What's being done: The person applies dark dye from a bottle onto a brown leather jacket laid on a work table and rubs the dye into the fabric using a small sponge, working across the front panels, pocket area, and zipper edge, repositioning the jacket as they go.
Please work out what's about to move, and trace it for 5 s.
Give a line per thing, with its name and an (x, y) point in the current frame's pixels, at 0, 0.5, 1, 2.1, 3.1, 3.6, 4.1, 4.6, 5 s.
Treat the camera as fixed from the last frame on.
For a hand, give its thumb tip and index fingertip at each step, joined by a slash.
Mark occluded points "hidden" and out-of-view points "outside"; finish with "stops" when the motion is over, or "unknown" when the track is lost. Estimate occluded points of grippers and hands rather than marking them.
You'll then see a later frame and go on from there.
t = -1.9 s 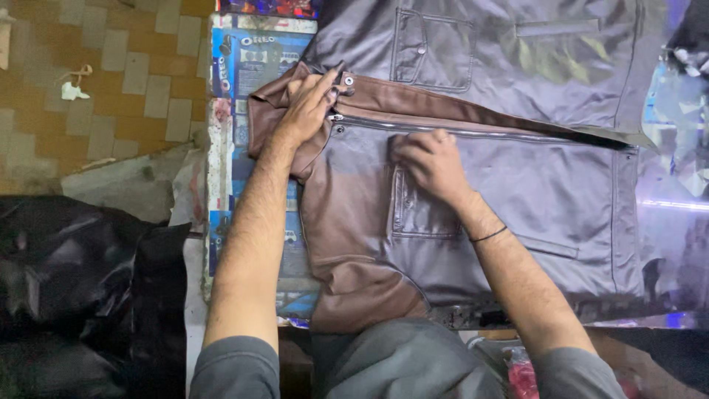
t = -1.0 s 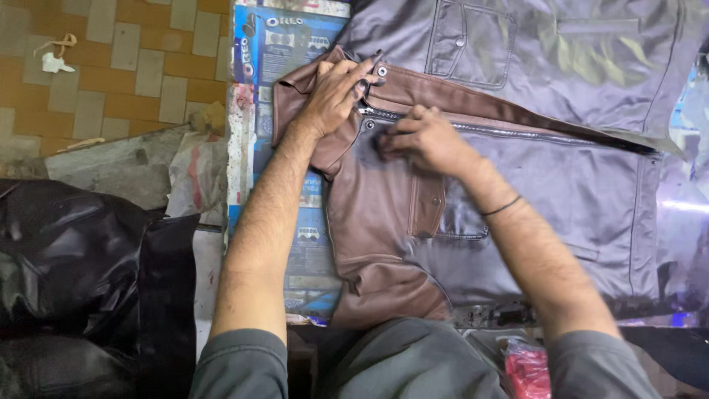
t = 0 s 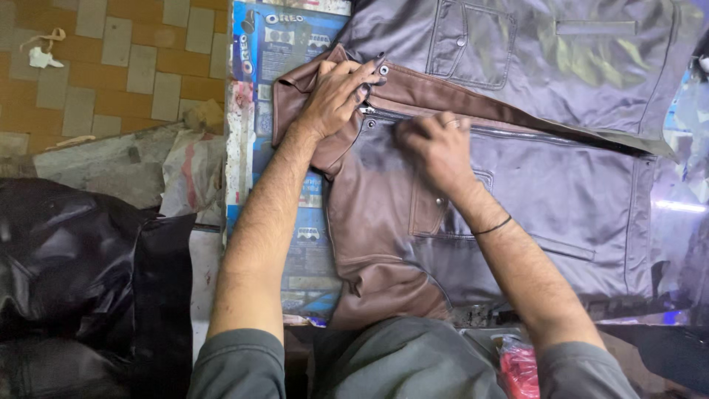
brown leather jacket: (476, 131) (475, 131) (479, 132) (484, 133) (489, 146) (487, 141) (482, 146) (483, 147) (489, 147)
small dye-stained sponge: (404, 134) (375, 147) (363, 148) (368, 124) (477, 165) (450, 148) (478, 164) (433, 167) (436, 212)
left hand: (365, 87)/(379, 58) (366, 88)/(378, 59) (362, 88)/(374, 58) (356, 90)/(366, 64) (452, 223)/(446, 186) (403, 210)/(394, 176) (398, 209)/(389, 179) (390, 200)/(374, 176) (389, 200)/(374, 179)
right hand: (404, 153)/(396, 140) (390, 163)/(376, 153) (377, 163)/(364, 153) (372, 139)/(369, 122) (478, 179)/(479, 166) (449, 163)/(448, 150) (474, 177)/(472, 165) (430, 177)/(427, 170) (437, 221)/(428, 206)

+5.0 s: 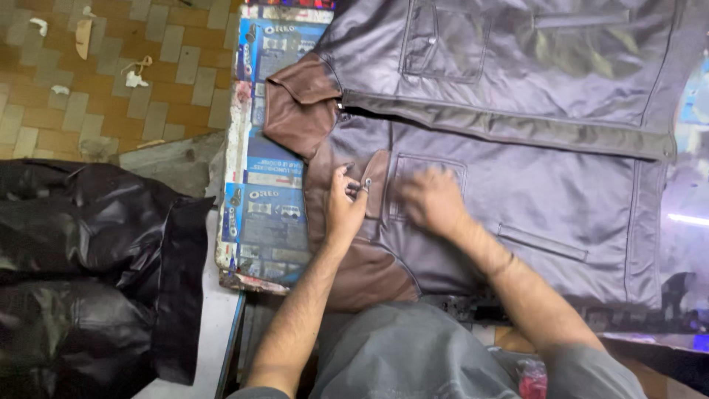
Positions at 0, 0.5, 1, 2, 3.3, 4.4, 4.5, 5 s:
brown leather jacket: (463, 135) (462, 137) (460, 138) (469, 142) (477, 153) (466, 147) (464, 145) (462, 142)
small dye-stained sponge: (407, 197) (417, 198) (388, 230) (404, 234) (490, 226) (461, 244) (467, 244) (433, 238)
left hand: (366, 186)/(351, 166) (370, 209)/(373, 198) (363, 241)/(357, 209) (363, 248)/(350, 205) (410, 321)/(415, 297) (407, 236)/(406, 214) (412, 225)/(410, 200) (379, 207)/(375, 188)
right hand: (409, 206)/(398, 191) (418, 214)/(415, 198) (395, 246)/(383, 238) (424, 248)/(403, 237) (493, 240)/(489, 230) (453, 250)/(463, 236) (456, 246)/(469, 235) (428, 237)/(432, 227)

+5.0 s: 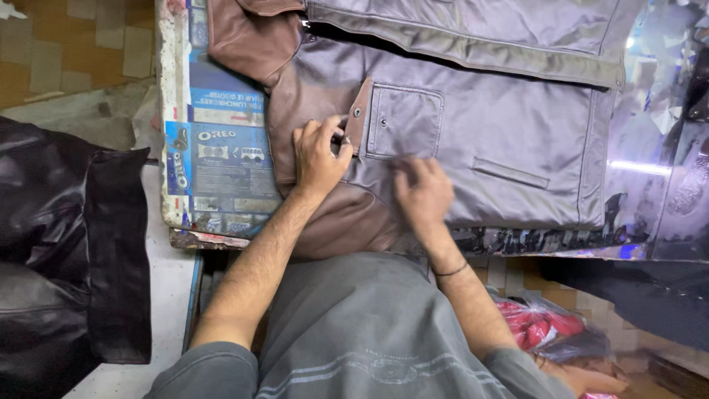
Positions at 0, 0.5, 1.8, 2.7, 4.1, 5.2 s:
small dye-stained sponge: (404, 171) (368, 166) (430, 151) (409, 119) (429, 134) (381, 94)
left hand: (347, 142)/(344, 119) (345, 146)/(338, 130) (359, 147)/(363, 128) (368, 148)/(364, 127) (376, 134)/(375, 124) (364, 111)/(353, 83)
right hand: (399, 169)/(404, 159) (371, 176)/(373, 162) (426, 162)/(432, 149) (399, 126)/(404, 112) (417, 148)/(434, 126) (391, 104)/(384, 103)

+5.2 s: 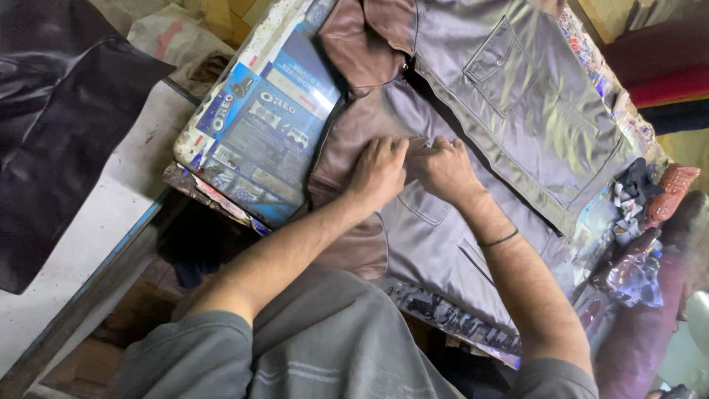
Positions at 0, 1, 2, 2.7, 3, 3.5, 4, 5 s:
brown leather jacket: (465, 155) (463, 142) (461, 139) (465, 142) (466, 139) (469, 149) (468, 159) (456, 166)
small dye-stained sponge: (417, 158) (408, 174) (414, 152) (406, 181) (432, 144) (402, 185) (420, 156) (395, 150)
left hand: (399, 164)/(404, 139) (400, 150)/(395, 124) (402, 143)/(392, 114) (400, 146)/(392, 120) (397, 148)/(389, 122) (390, 153)/(385, 128) (379, 152)/(381, 113) (358, 158)/(358, 109)
right hand: (420, 170)/(414, 167) (402, 184)/(405, 171) (434, 169)/(428, 165) (411, 188)/(404, 179) (438, 153)/(426, 145) (407, 201)/(407, 186) (413, 162)/(414, 146) (397, 168)/(397, 150)

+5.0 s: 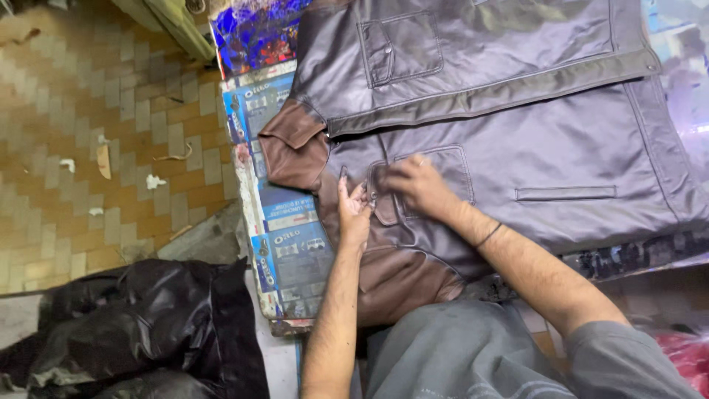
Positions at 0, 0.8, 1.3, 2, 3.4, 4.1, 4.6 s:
small dye-stained sponge: (383, 178) (386, 192) (373, 178) (383, 206) (387, 208) (385, 212) (391, 215)
left hand: (376, 202)/(345, 172) (374, 209)/(345, 181) (374, 215)/(340, 189) (380, 224)/(345, 190) (382, 226)/(349, 190) (348, 232)/(352, 196) (385, 195)/(360, 173)
right hand: (400, 187)/(383, 178) (403, 203)/(390, 194) (377, 192)/(362, 187) (389, 214)/(387, 202) (404, 220)/(393, 214) (402, 233)/(386, 228) (409, 233)/(390, 227)

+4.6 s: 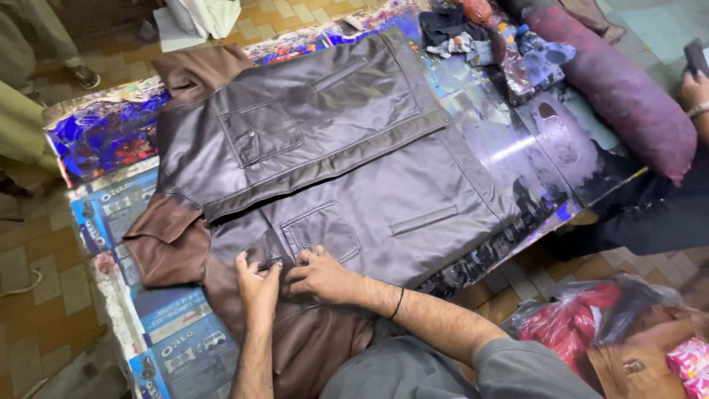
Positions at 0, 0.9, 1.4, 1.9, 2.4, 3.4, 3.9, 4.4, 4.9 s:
brown leather jacket: (321, 186) (319, 187) (319, 190) (321, 188) (320, 186) (306, 184) (310, 186) (307, 187) (297, 189)
small dye-stained sponge: (288, 282) (289, 282) (295, 283) (277, 239) (287, 207) (309, 266) (359, 245) (330, 213) (298, 199)
left hand: (279, 263)/(249, 248) (270, 264)/(248, 252) (269, 265)/(248, 254) (267, 264)/(249, 253) (269, 264)/(249, 255) (273, 262)/(251, 249) (309, 277)/(297, 266) (327, 270)/(307, 254) (339, 262)/(308, 240)
right hand: (310, 294)/(290, 294) (312, 289)/(293, 285) (309, 290)/(293, 284) (279, 250)/(273, 243) (288, 224)/(282, 215) (321, 269)/(306, 262) (364, 252)/(359, 239) (339, 219)/(332, 205) (306, 205)/(295, 192)

